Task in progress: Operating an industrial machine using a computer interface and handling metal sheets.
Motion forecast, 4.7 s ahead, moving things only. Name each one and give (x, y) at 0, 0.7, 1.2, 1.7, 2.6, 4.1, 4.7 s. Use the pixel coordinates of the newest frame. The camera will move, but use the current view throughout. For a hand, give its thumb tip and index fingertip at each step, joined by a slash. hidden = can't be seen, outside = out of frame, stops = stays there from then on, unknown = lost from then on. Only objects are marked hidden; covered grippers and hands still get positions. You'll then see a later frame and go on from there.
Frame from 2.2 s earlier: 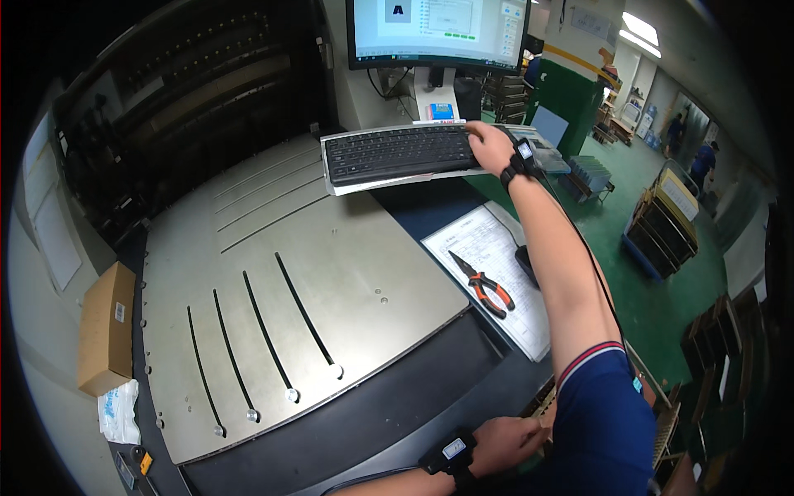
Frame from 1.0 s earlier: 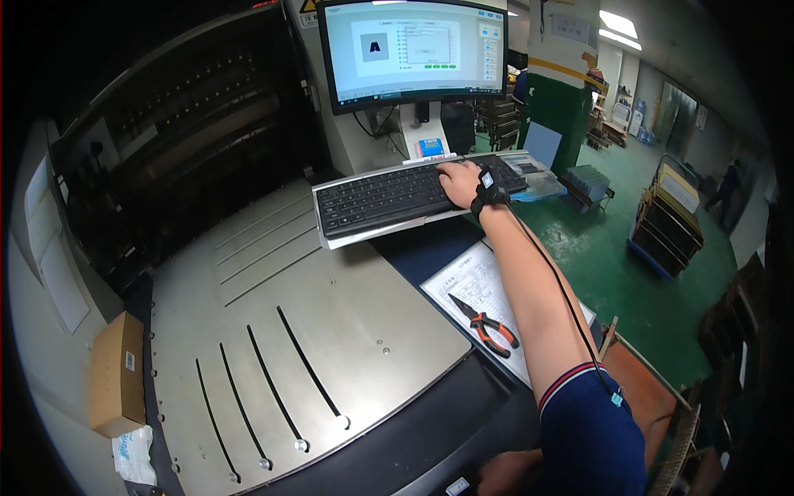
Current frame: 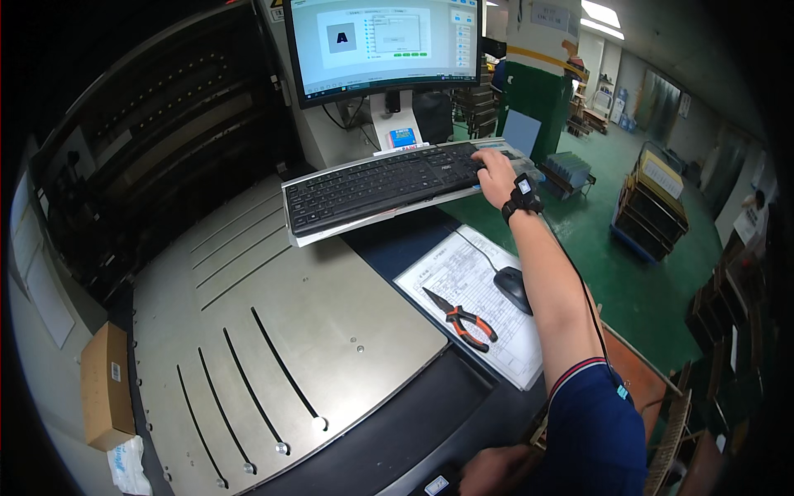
left hand: (537, 458)/(527, 462) (537, 458)/(525, 462) (535, 458)/(523, 463) (541, 455)/(522, 464) (535, 443)/(512, 450) unknown
right hand: (481, 171)/(474, 160) (493, 166)/(484, 151) (475, 164)/(468, 153) (491, 207)/(485, 195) (504, 290)/(501, 270) (409, 331)/(389, 301) (363, 493)/(337, 493)

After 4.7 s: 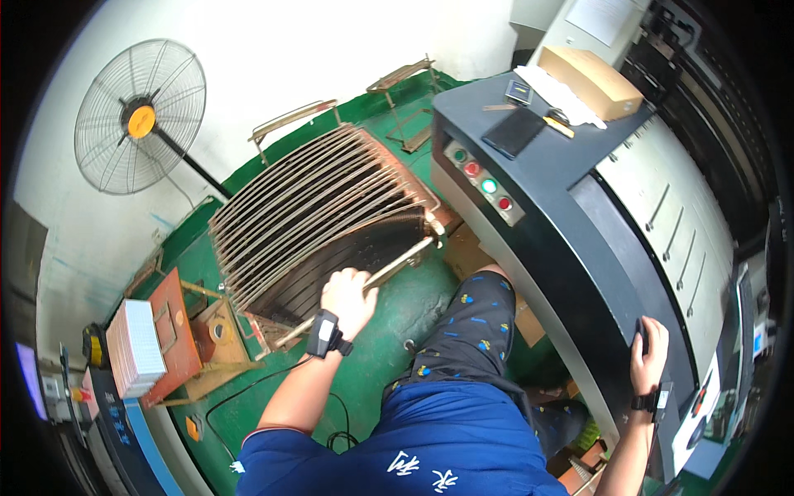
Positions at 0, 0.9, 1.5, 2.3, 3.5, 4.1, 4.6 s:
dark copper-edged metal sheet: (341, 267) (341, 267) (341, 267) (341, 267) (364, 271) (485, 141) (702, 284)
left hand: (373, 290)/(366, 277) (305, 302)/(315, 310) (345, 300)/(334, 297) (348, 307)/(332, 312) (332, 285)/(330, 271) (314, 47)/(310, 76) (676, 194)/(678, 204)
right hand: (642, 338)/(647, 320) (618, 315)/(622, 302) (621, 316)/(623, 304) (454, 307)/(450, 294) (502, 317)/(497, 302) (631, 337)/(636, 320) (669, 395)/(664, 382)

